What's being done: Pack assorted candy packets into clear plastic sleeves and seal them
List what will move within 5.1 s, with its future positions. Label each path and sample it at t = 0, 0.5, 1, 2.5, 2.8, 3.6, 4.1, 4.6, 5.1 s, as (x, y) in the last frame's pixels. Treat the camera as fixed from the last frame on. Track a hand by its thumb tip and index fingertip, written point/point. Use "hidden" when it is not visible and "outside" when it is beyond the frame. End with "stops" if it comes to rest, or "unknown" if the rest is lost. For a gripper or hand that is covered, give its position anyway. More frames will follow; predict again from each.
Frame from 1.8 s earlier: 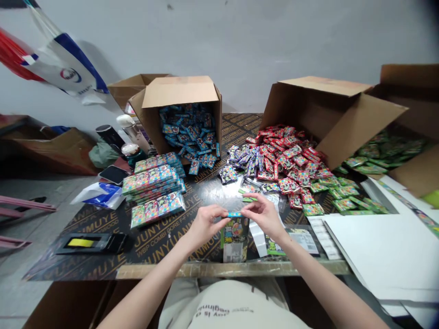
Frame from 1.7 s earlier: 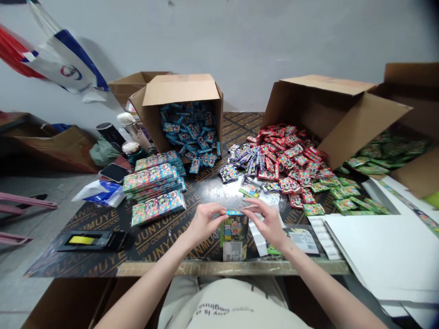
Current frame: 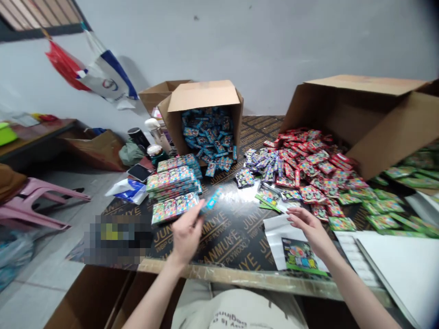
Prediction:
filled printed candy sleeve: (204, 210) (174, 208) stops
white sticker sheet: (283, 238) (283, 238) (293, 240) (272, 229) (269, 240) (262, 244) (271, 244) (292, 248) (290, 249)
empty printed plastic sleeve: (309, 256) (309, 256) (309, 256) (309, 256) (309, 256) (320, 245) (296, 241) (295, 243) (304, 246)
left hand: (203, 220)/(205, 206) (206, 215)/(203, 205) (277, 222)/(277, 223) (263, 231)/(259, 223) (261, 230)/(255, 236) (243, 225)/(241, 226) (259, 221)/(260, 221) (264, 224)/(264, 221) (264, 241)/(265, 229)
right hand: (290, 216)/(288, 211) (315, 230)/(313, 224) (299, 228)/(300, 228) (277, 233)/(271, 229) (277, 233)/(276, 235) (325, 234)/(328, 232) (287, 228)/(288, 225) (286, 228)/(289, 223) (272, 209)/(270, 200)

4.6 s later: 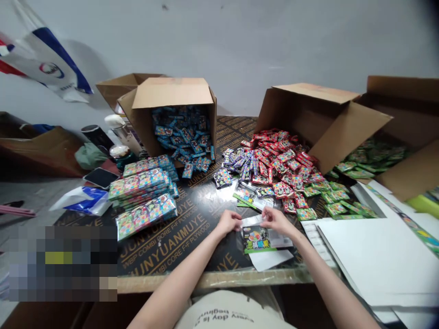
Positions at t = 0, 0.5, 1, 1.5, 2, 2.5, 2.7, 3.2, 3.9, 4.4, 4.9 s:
empty printed plastic sleeve: (266, 239) (275, 240) stops
printed clear plastic sleeve: (255, 196) (255, 196) (253, 195) (200, 221) (205, 243) (210, 247) (217, 243) (213, 230) (220, 227) (226, 241) (225, 242)
left hand: (241, 222)/(241, 219) (241, 238)/(242, 227) (239, 237)/(240, 225) (194, 204)/(213, 200) (213, 225)/(224, 223) (213, 222)/(218, 226) (215, 224)/(215, 236) (213, 237)/(217, 231) (215, 233)/(218, 224) (221, 227)/(224, 220) (220, 220)/(223, 214)
right hand: (260, 224)/(264, 218) (248, 206)/(247, 198) (253, 199)/(249, 200) (209, 225)/(204, 212) (217, 224)/(223, 218) (224, 215)/(221, 207) (221, 216)/(221, 216) (220, 232)/(219, 222) (226, 242)/(222, 228) (232, 205)/(231, 207) (236, 214)/(233, 210)

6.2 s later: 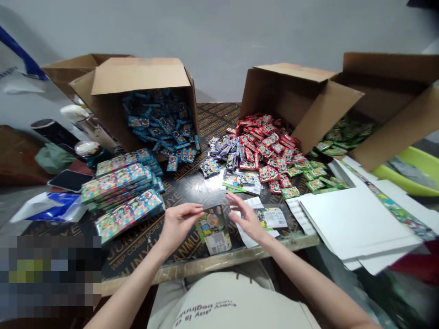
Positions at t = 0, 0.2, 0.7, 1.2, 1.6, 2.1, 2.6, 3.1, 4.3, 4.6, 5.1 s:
printed clear plastic sleeve: (215, 229) (200, 219) (193, 237) (182, 235) (182, 235) (182, 235) (182, 235) (186, 223) (172, 231) (172, 231) (181, 228)
blue candy packet: (172, 163) (172, 163) (172, 163) (172, 163) (172, 174) (203, 203) (214, 210) (226, 208) hidden hidden hidden
purple candy packet: hidden hidden hidden hidden hidden hidden hidden hidden (227, 186) (212, 220) (215, 215)
left hand: (203, 214)/(204, 214) (179, 207)/(177, 204) (189, 249)/(186, 225) (210, 248)/(204, 217) (210, 247)/(204, 216) (197, 217)/(195, 204) (205, 216)/(201, 203) (202, 233)/(197, 201) (212, 214)/(208, 202) (215, 213)/(216, 214) (194, 238)/(193, 205)
right hand: (227, 221)/(225, 203) (219, 225)/(215, 214) (227, 201)/(225, 193) (181, 187)/(179, 169) (171, 183)/(169, 170) (204, 214)/(197, 189) (219, 224)/(219, 197) (231, 221)/(232, 198) (232, 198)/(233, 180) (218, 235)/(214, 202) (220, 228)/(215, 204)

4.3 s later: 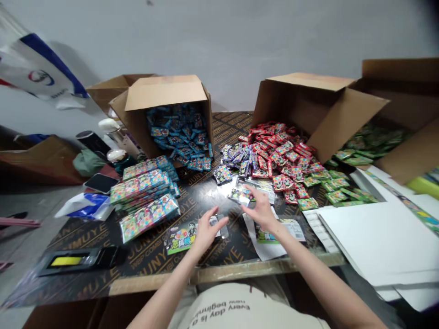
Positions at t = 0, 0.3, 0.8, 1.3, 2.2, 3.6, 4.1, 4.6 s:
printed clear plastic sleeve: (194, 234) (194, 234) (195, 234) (200, 229) (190, 237) (200, 230) (199, 228) (211, 225)
purple candy packet: (240, 195) (225, 228) (228, 223) hidden hidden hidden hidden hidden
red candy packet: hidden hidden hidden hidden (236, 242) (230, 224) (236, 216) (233, 221)
left hand: (225, 222)/(221, 209) (228, 221)/(229, 222) (207, 245)/(207, 211) (209, 237)/(204, 205) (229, 240)/(227, 233) (209, 245)/(202, 208) (209, 245)/(197, 207) (215, 238)/(205, 205)
right hand: (245, 207)/(246, 189) (231, 244)/(227, 210) (233, 237)/(228, 212) (228, 231)/(230, 207) (247, 235)/(235, 206) (236, 237)/(233, 206) (242, 235)/(247, 205) (240, 238)/(240, 203)

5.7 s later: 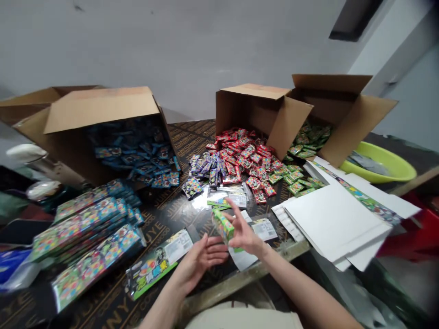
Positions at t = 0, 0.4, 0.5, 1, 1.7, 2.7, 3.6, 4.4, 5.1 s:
printed clear plastic sleeve: (160, 263) (160, 263) (160, 263) (160, 263) (160, 263) (171, 253) (197, 263) stops
green candy packet: (224, 225) (202, 231) (203, 237) (201, 245) (200, 257) hidden hidden hidden hidden
left hand: (208, 239)/(217, 239) (205, 241)/(202, 237) (206, 244)/(207, 242) (200, 249)/(204, 252) (191, 253)/(188, 239) (184, 260)/(170, 229) (186, 235)/(186, 236) (192, 241)/(195, 243) (189, 241)/(199, 234)
right hand: (236, 246)/(230, 200) (215, 232)/(215, 214) (212, 232)/(209, 220) (203, 262)/(200, 227) (204, 270)/(192, 241) (197, 260)/(196, 231) (201, 227)/(201, 224) (212, 233)/(206, 231) (231, 222)/(230, 225)

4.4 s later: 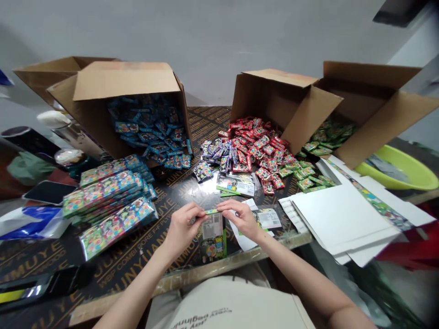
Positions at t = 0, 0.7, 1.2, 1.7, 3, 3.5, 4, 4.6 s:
printed clear plastic sleeve: (213, 235) (211, 234) (209, 237) (207, 238) (196, 221) (203, 243) (200, 250) (207, 245)
left hand: (207, 215)/(209, 217) (203, 215)/(212, 210) (202, 216)/(207, 216) (204, 216)/(201, 220) (201, 212)/(202, 197) (207, 218)/(203, 208) (210, 221)/(209, 216) (202, 231)/(211, 225)
right hand: (226, 211)/(220, 209) (238, 206)/(237, 208) (225, 194)/(227, 196) (202, 212)/(209, 211) (229, 210)/(229, 214) unknown

